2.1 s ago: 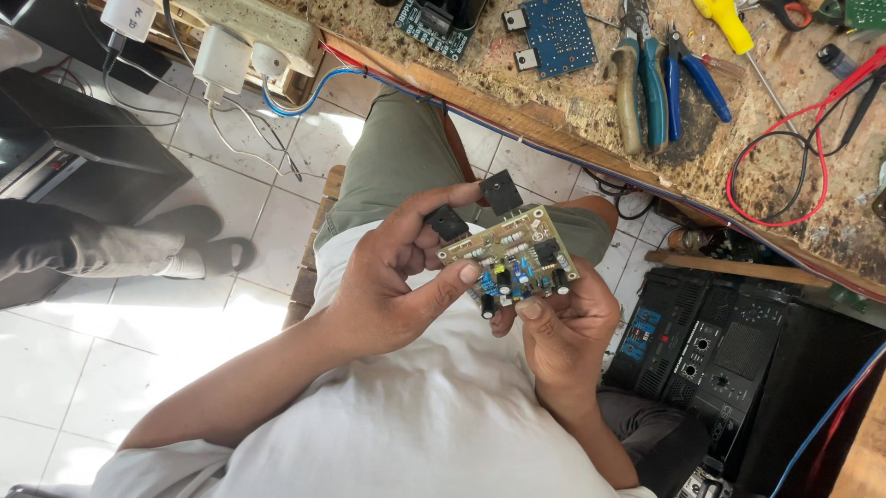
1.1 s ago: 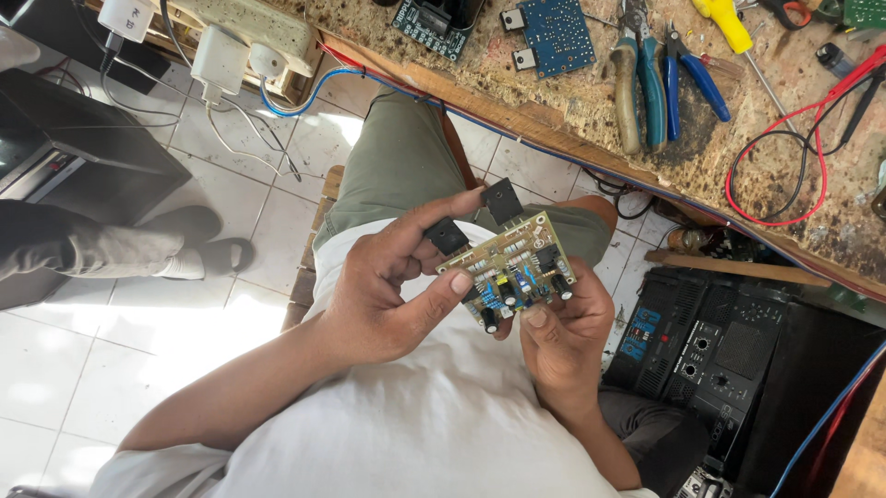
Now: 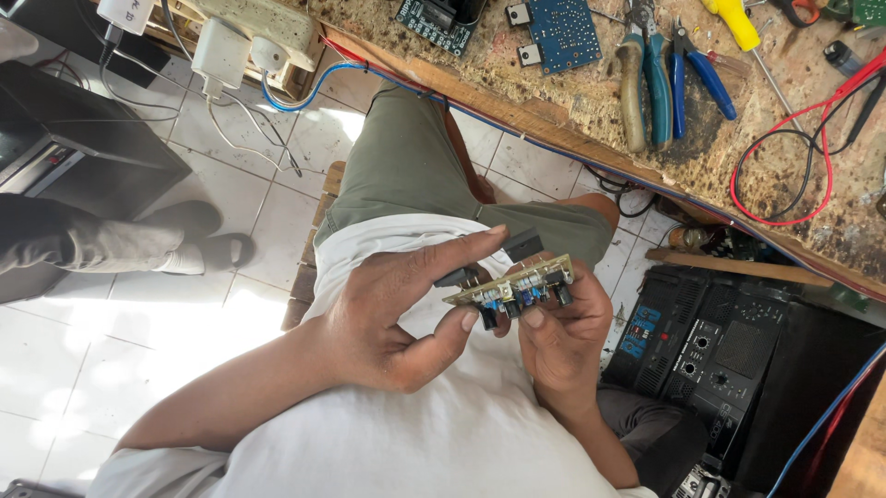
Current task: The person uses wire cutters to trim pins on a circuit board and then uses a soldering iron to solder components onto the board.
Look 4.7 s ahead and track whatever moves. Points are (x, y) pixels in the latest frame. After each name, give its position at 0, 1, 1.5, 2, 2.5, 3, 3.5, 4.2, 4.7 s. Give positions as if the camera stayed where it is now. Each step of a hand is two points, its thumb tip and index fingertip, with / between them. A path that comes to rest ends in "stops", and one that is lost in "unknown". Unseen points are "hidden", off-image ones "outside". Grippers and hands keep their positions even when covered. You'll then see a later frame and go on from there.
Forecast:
green and tan circuit board: (512, 284) (514, 277) (519, 291) (517, 318) (512, 315) (509, 261) (465, 197) (501, 158) (582, 55)
blue circuit board: (562, 32) (562, 32) (562, 32) (562, 32) (562, 32) (562, 32) (562, 32) (759, 31) (783, 66)
black power transistor: (453, 277) (450, 256) (447, 267) (441, 293) (439, 288) (441, 231) (394, 186) (439, 156) (529, 59)
left hand: (475, 309)/(496, 232) (467, 297)/(480, 222) (485, 302)/(496, 231) (481, 310)/(487, 252) (476, 309)/(485, 245) (479, 270)/(471, 232) (439, 206)/(425, 181) (456, 151)/(462, 129) (552, 54)/(555, 28)
right hand: (532, 311)/(535, 277) (536, 316)/(539, 269) (527, 314)/(541, 277) (528, 362)/(538, 327) (524, 359)/(538, 332) (520, 289)/(533, 258) (528, 87)/(550, 44) (759, 72)/(776, 52) (745, 129)/(765, 72)

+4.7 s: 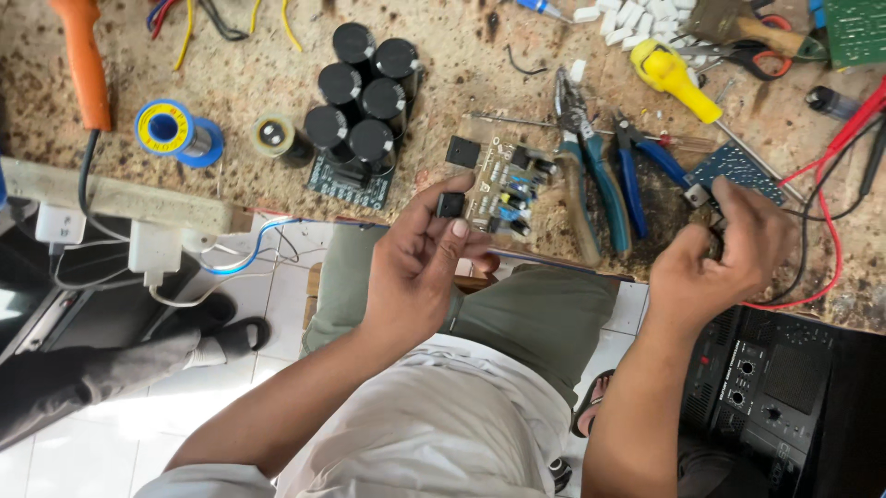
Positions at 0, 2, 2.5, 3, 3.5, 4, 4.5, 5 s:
green and tan circuit board: (509, 188) (500, 162) (500, 162) (500, 162) (500, 174) stops
orange soldering iron: (80, 41) hidden (526, 384) (603, 320) (574, 281) (620, 255) (562, 261) (553, 257)
black power transistor: (451, 205) (460, 203) (460, 203) (460, 203) (450, 199) (448, 193) stops
left hand: (461, 224)/(466, 183) (40, 303)/(13, 261) (498, 435)/(497, 397) (476, 225)/(449, 189) (461, 208)/(443, 184) (457, 200)/(442, 181) (455, 197)/(442, 164) (454, 195)/(443, 173)
right hand: (711, 236)/(717, 182) (739, 217)/(734, 195) (492, 429)/(487, 390) (591, 390)/(608, 340) (611, 340)/(608, 307) (653, 306)/(663, 275) (613, 303)/(607, 288) (605, 299)/(598, 283)

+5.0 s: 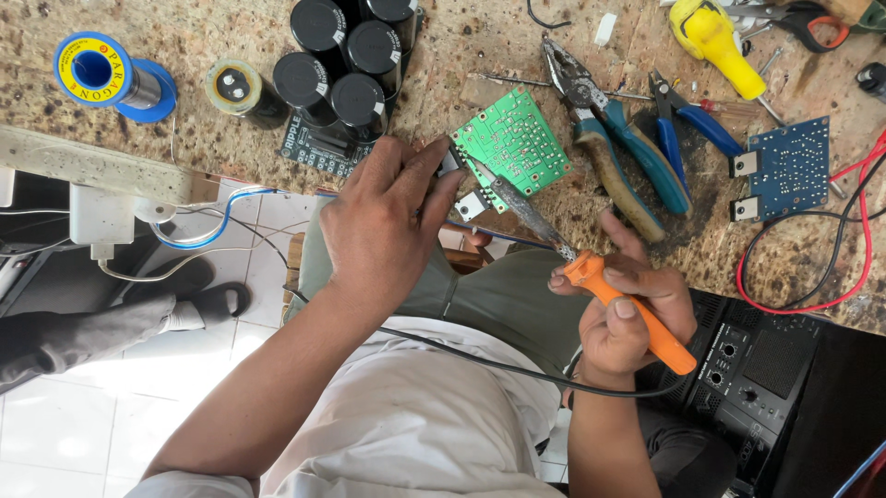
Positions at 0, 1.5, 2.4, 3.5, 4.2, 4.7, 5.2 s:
orange soldering iron: (586, 270) (571, 271) (572, 282) (582, 254) (583, 253) (590, 255) (610, 226)
right hand: (619, 299)/(611, 279) (604, 307)/(590, 288) (598, 317)/(588, 297) (613, 286)/(609, 265) (613, 289)/(604, 267) (622, 287)/(602, 273) (650, 248)/(642, 231)

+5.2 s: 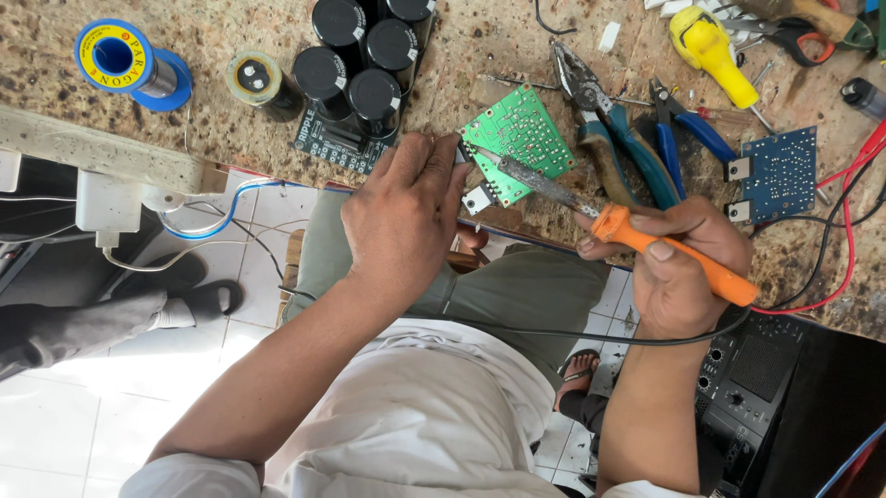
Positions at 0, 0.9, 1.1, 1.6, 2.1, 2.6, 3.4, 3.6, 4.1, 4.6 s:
orange soldering iron: (612, 223) (603, 233) (601, 237) (604, 240) (616, 228) (616, 222) (624, 223) (613, 224) (596, 235) (599, 238)
left hand: (465, 168)/(454, 149) (461, 166)/(457, 133) (463, 165)/(457, 133) (462, 167)/(450, 132) (465, 166)/(454, 129) (474, 167)/(452, 132) (461, 187)/(445, 164) (465, 159)/(444, 161) (462, 165)/(454, 135) (461, 160)/(452, 148)
right hand: (651, 243)/(643, 228) (638, 258)/(628, 239) (637, 263)/(627, 242) (637, 270)/(629, 247) (650, 254)/(637, 228) (650, 245)/(639, 225) (663, 250)/(649, 228) (650, 251)/(640, 230) (630, 262)/(623, 244) (622, 268)/(591, 251)

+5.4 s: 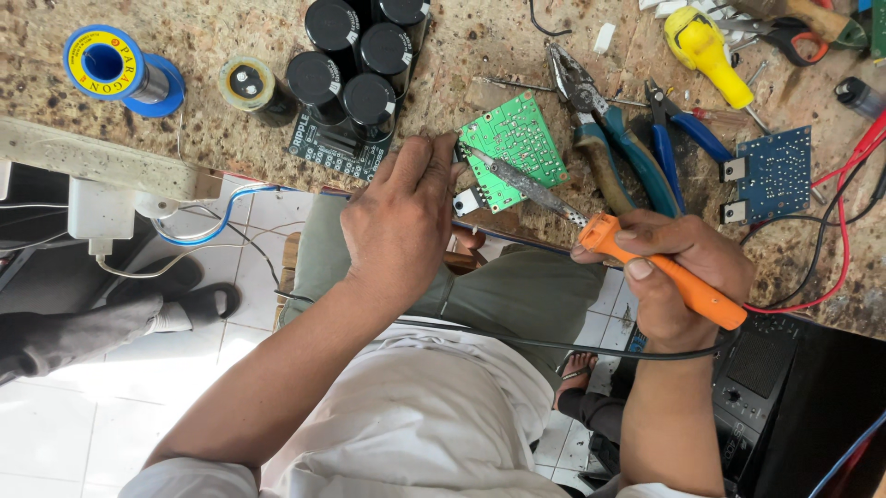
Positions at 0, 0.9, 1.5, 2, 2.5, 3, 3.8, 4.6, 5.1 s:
orange soldering iron: (601, 234) (599, 252) (591, 254) (595, 250) (583, 255) (576, 256) (563, 271) (578, 251) (575, 260)
left hand: (456, 166)/(445, 158) (438, 170)/(449, 139) (477, 221)/(451, 138) (437, 181)/(450, 139) (453, 168)/(449, 139) (458, 161)/(450, 134) (458, 162)/(456, 134) (448, 164)/(449, 135) (446, 160)/(446, 129)
right hand: (638, 263)/(619, 248) (629, 283)/(606, 272) (616, 283)/(574, 267) (630, 281)/(617, 254) (624, 283)/(610, 265) (597, 285)/(584, 270) (574, 312)/(564, 290) (604, 286)/(580, 269) (594, 296)/(569, 278)

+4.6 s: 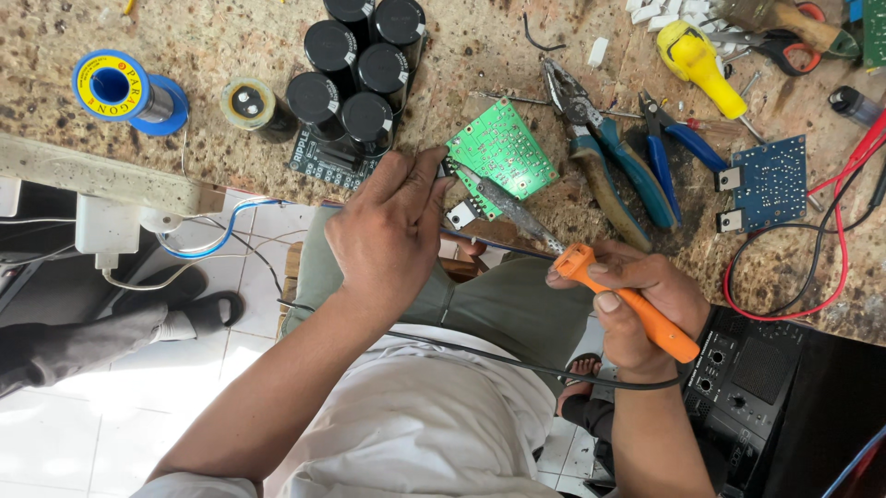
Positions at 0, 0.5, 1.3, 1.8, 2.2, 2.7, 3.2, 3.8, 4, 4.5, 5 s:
orange soldering iron: (574, 261) (572, 270) (578, 271) (678, 266) (882, 227) outside (767, 227) (463, 158) (427, 128) (449, 106) (450, 129)
black power transistor: (446, 166) (444, 164) (440, 166) (436, 172) (421, 179) (422, 217) (441, 297) (361, 243) (329, 222) (380, 204) (384, 219)
left hand: (445, 177)/(446, 149) (442, 173)/(443, 144) (441, 174)/(448, 141) (442, 183)/(443, 156) (422, 190)/(420, 162) (415, 231)/(417, 201) (430, 315)/(449, 282) (357, 256)/(359, 219) (322, 228)/(324, 205) (378, 202)/(372, 188) (393, 209)/(379, 206)
right hand: (601, 296)/(577, 279) (591, 306)/(566, 288) (605, 314)/(584, 284) (674, 319)/(678, 293) (789, 252)/(837, 221) (786, 246)/(839, 211) (658, 274)/(726, 216) (434, 286)/(432, 180) (619, 159)/(641, 97) outside outside

